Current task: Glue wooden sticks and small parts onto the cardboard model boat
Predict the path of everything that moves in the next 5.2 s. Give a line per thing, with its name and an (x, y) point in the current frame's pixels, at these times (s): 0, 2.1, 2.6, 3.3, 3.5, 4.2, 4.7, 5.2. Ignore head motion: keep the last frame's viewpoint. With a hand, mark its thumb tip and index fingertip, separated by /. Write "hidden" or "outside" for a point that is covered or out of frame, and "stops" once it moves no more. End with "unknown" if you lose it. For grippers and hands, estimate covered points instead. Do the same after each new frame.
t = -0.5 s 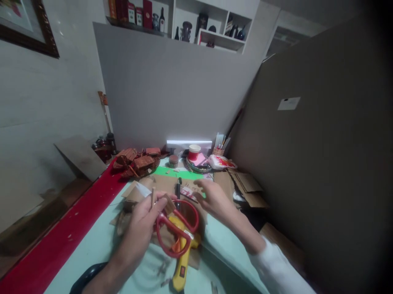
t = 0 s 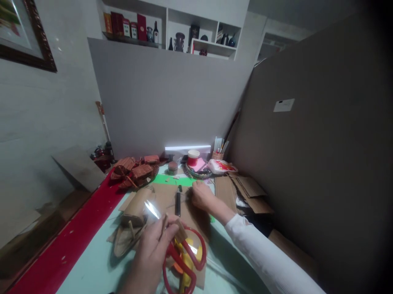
red-handled scissors: (174, 240) (172, 237) (171, 251) (183, 251) (198, 234) (214, 222) (213, 223) (201, 235)
wooden stick: (164, 225) (164, 226) (156, 220) (156, 218) (143, 220) (162, 240) (170, 241) (146, 223)
small cardboard piece: (180, 231) (180, 230) (175, 226) (176, 224) (158, 221) (189, 236) (195, 250) (173, 219)
left hand: (177, 221)/(182, 226) (174, 220)/(181, 227) (173, 216)/(180, 219) (172, 213)/(176, 218) (166, 210)/(166, 213) (190, 235)/(189, 239) (198, 241)/(195, 247) (175, 216)/(169, 217)
right hand: (191, 196)/(193, 190) (182, 177)/(184, 172) (191, 235)/(181, 236) (191, 259)/(176, 256) (193, 264)/(183, 237) (193, 233)/(199, 212) (197, 234)/(200, 215) (187, 252)/(189, 240)

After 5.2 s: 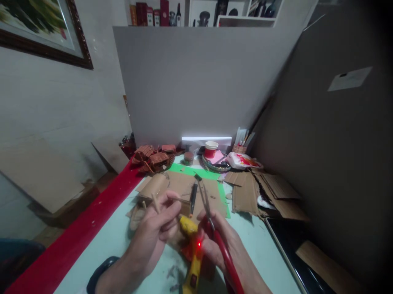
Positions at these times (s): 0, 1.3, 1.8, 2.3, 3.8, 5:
red-handled scissors: (213, 227) (207, 247) (207, 244) (210, 243) (215, 236) (211, 246)
wooden stick: (156, 204) (160, 217) (161, 215) (158, 216) (159, 205) (164, 217)
small cardboard piece: (183, 206) (189, 213) (188, 212) (186, 210) (186, 205) (189, 216)
left hand: (185, 202)/(179, 203) (193, 218)/(193, 219) (194, 215)/(195, 219) (184, 207)/(184, 219) (186, 202)/(182, 207) (193, 215)/(192, 226)
right hand: (195, 242)/(199, 229) (189, 252)/(188, 229) (191, 246)/(194, 246) (199, 240)/(210, 259) (192, 248)/(206, 244) (198, 242)/(210, 260)

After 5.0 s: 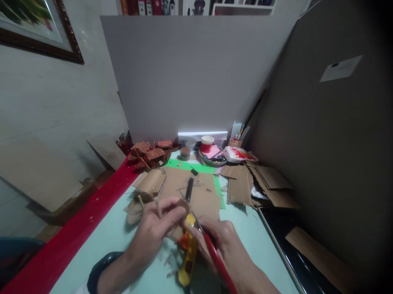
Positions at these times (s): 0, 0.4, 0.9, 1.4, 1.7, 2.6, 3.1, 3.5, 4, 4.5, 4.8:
red-handled scissors: (204, 234) (210, 225) (207, 239) (207, 239) (206, 237) (202, 237) (223, 212) (214, 222) (216, 220) (209, 227) (208, 233)
wooden stick: (158, 210) (149, 202) (160, 207) (159, 206) (158, 206) (158, 210) (151, 198) (171, 215) (174, 211) (156, 203) (161, 205)
small cardboard piece: (183, 207) (175, 199) (183, 210) (182, 210) (183, 208) (182, 212) (177, 199) (195, 220) (191, 213) (183, 198) (186, 204)
left hand: (186, 207)/(186, 217) (177, 199)/(176, 200) (188, 212)/(189, 220) (187, 214)/(188, 221) (186, 208)/(187, 214) (183, 204)/(183, 222) (179, 196)/(178, 201) (195, 219)/(191, 230) (189, 208)/(188, 208) (179, 199)/(179, 198) (181, 203)/(182, 202)
right hand: (191, 231)/(203, 247) (189, 232)/(201, 228) (184, 253)/(192, 236) (187, 242)/(196, 244) (191, 232)/(204, 245) (193, 236)/(201, 246) (204, 210)/(209, 226) (194, 225)/(205, 237) (197, 218)/(203, 226) (189, 238)/(198, 230) (186, 242)/(194, 232)

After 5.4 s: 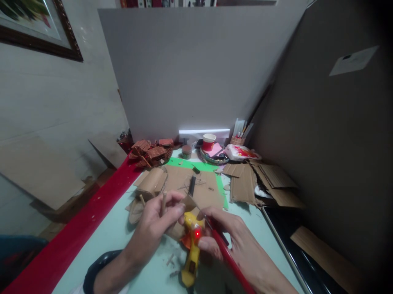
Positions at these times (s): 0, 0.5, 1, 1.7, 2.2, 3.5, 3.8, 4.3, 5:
red-handled scissors: (214, 231) (213, 231) (211, 237) (228, 228) (228, 201) stops
wooden stick: (163, 204) (165, 204) (169, 207) (181, 218) (170, 206) (205, 225) (209, 230) (203, 232) (196, 215)
small cardboard piece: (189, 203) (189, 204) (186, 207) (202, 226) (191, 211) (216, 219) (215, 226) (212, 231) (216, 228)
left hand: (184, 203)/(183, 203) (185, 203)/(185, 203) (188, 205)/(187, 220) (203, 217)/(201, 232) (191, 208)/(190, 210) (201, 219)/(205, 232) (205, 225)/(206, 224) (206, 227)/(205, 236) (200, 220)/(199, 210)
right hand: (192, 237)/(201, 233) (192, 237)/(207, 239) (203, 235)/(212, 253) (216, 223)/(228, 239) (233, 208)/(229, 204) (218, 216)/(211, 215) (219, 222)/(207, 222) (208, 229)/(205, 235) (216, 215)/(215, 225)

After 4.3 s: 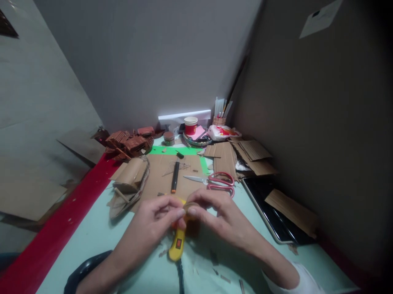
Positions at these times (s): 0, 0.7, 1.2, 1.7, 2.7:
wooden stick: (183, 212) (173, 198) (167, 202) (162, 206) (167, 224)
small cardboard piece: (191, 209) (194, 206) (185, 204) (188, 199) (182, 214)
yellow hot glue gun: (181, 229) (181, 229) (181, 229) (181, 229) (183, 219)
left hand: (185, 207)/(186, 214) (176, 202)/(178, 192) (173, 198)/(176, 201) (167, 190)/(169, 202) (179, 211)/(177, 219)
right hand: (187, 208)/(185, 214) (193, 193)/(194, 203) (183, 210)/(180, 205) (188, 203)/(189, 195) (174, 242)/(172, 235)

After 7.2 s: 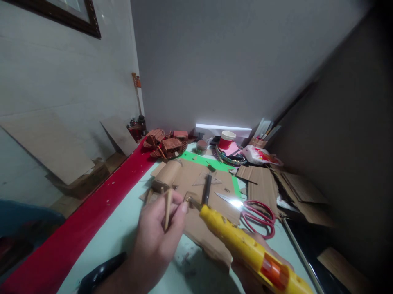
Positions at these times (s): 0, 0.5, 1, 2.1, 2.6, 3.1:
wooden stick: (168, 209) (166, 207) (166, 204) (119, 188) (184, 221) (177, 243)
small cardboard piece: (192, 201) (190, 199) (191, 199) (151, 185) (211, 219) (225, 217)
yellow hot glue gun: hidden hidden (263, 224) (219, 228) (238, 246) (238, 246)
left hand: (184, 202)/(185, 214) (184, 202)/(184, 208) (185, 199)/(183, 208) (149, 176)/(143, 185) (208, 214)/(199, 227) (192, 202)/(195, 231)

